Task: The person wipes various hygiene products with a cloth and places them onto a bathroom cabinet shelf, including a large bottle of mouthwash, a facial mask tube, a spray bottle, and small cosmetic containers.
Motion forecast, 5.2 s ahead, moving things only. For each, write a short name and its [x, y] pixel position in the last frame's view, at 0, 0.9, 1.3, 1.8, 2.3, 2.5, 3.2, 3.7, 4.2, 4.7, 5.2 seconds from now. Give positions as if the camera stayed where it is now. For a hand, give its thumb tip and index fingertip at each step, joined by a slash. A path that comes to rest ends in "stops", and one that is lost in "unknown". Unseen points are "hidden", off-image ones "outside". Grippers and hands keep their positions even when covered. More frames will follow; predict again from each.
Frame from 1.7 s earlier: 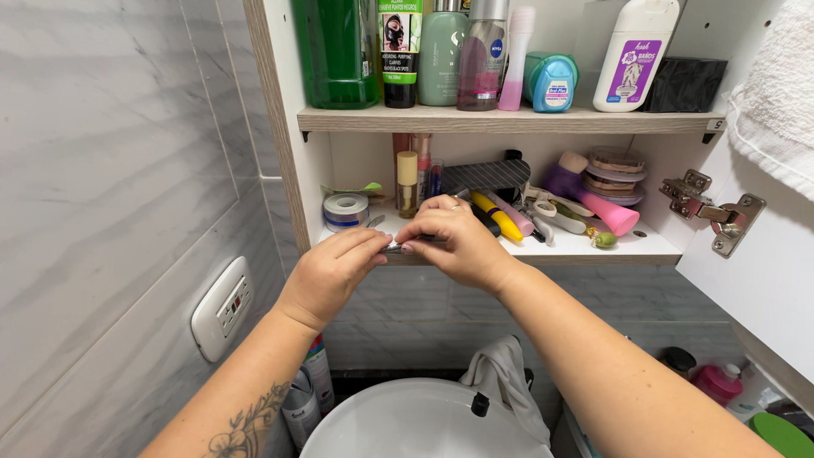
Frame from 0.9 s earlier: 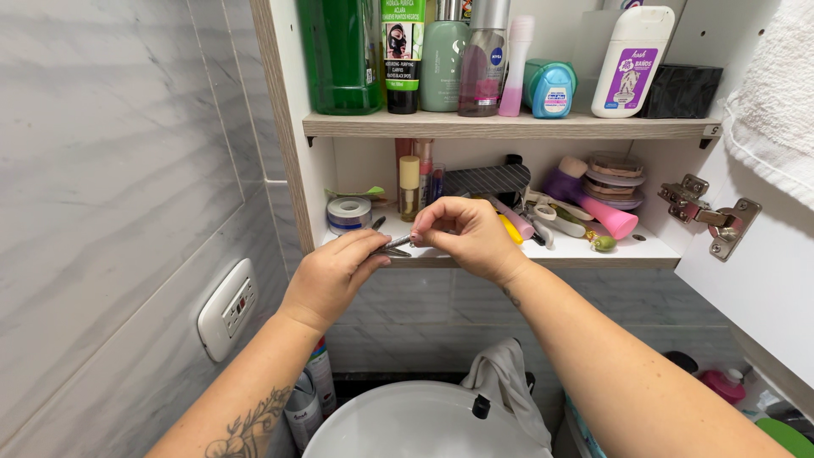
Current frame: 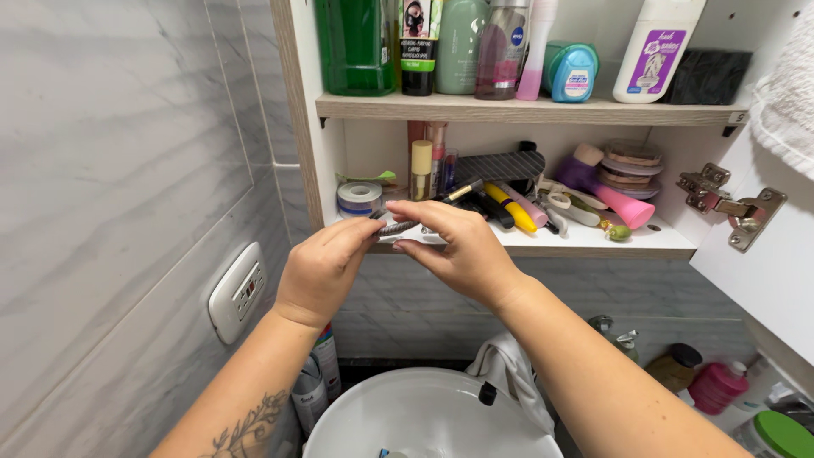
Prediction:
metal cuticle nipper: [396, 229] [388, 424] [406, 408] [443, 416] [435, 457] stops
small metal nail clipper: [407, 316] [395, 445] [433, 432] [456, 457] [457, 445] [431, 432] [369, 445] outside stops
left hand: [373, 235]/[377, 220] [386, 436]/[387, 421] [404, 412]/[407, 406] [436, 418]/[432, 410] [420, 413]/[429, 409] [396, 390]/[401, 389] [357, 450]/[364, 435] [362, 379]/[362, 370] [396, 228]/[364, 187] [398, 204]/[350, 149] [396, 214]/[371, 143]
right hand: [398, 248]/[389, 205] [396, 440]/[391, 432] [442, 429]/[439, 426] [461, 448]/[463, 447] [462, 440]/[463, 438] [442, 425]/[442, 422] [371, 431]/[369, 426] [369, 382]/[365, 375] [421, 220]/[435, 183] [406, 213]/[419, 161] [405, 214]/[433, 154]

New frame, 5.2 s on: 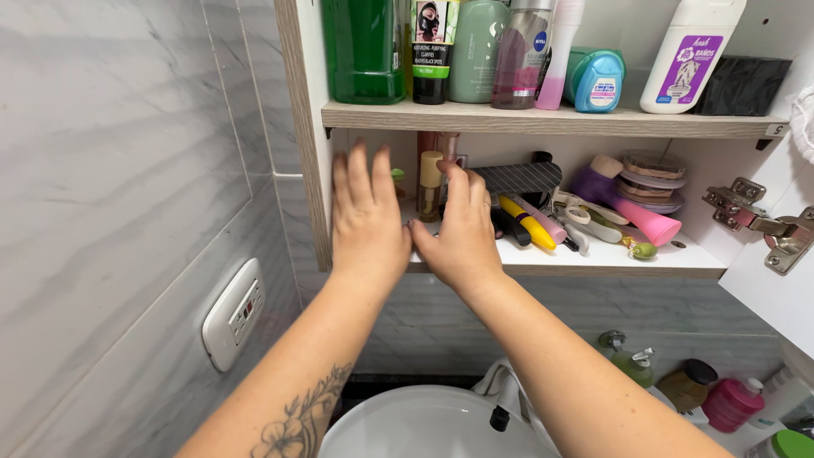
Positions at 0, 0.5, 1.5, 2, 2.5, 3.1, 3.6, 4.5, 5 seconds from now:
white and blue tape roll: hidden hidden hidden hidden hidden hidden hidden [399, 287] [395, 423]
green and orange Savital sachet: [397, 177] [401, 184] [410, 202] [420, 174] [441, 176] [443, 177] [451, 174] [504, 281] [438, 412]
left hand: [403, 223]/[380, 149] [387, 215]/[381, 193] [396, 222]/[400, 191] [389, 225]/[375, 180] [402, 215]/[380, 186] [404, 211]/[395, 199] [401, 220]/[389, 217] [414, 274]/[403, 271] [400, 422]/[399, 410]
right hand: [414, 224]/[445, 161] [418, 225]/[436, 172] [415, 209]/[408, 189] [446, 183]/[441, 172] [465, 178]/[459, 180] [459, 181]/[460, 179] [465, 178]/[470, 166] [529, 290]/[533, 286] [455, 413]/[451, 412]

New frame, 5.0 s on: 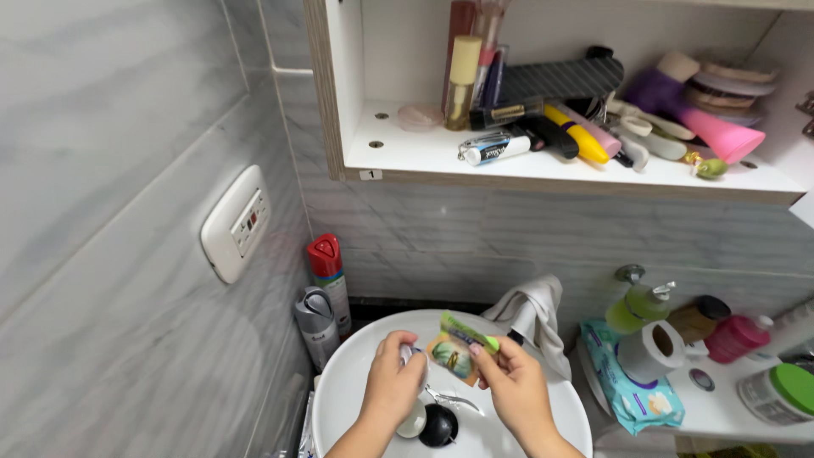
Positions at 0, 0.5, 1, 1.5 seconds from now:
white and blue tape roll: [411, 356] [417, 367] [429, 371] [422, 355]
green and orange Savital sachet: [460, 349] [450, 362] [451, 359] [468, 338]
left hand: [417, 355]/[415, 344] [425, 383]/[419, 338] [432, 389]/[429, 342] [439, 349]/[438, 333]
right hand: [476, 350]/[471, 348] [464, 356]/[464, 371] [466, 369]/[484, 354] [439, 352]/[430, 339]

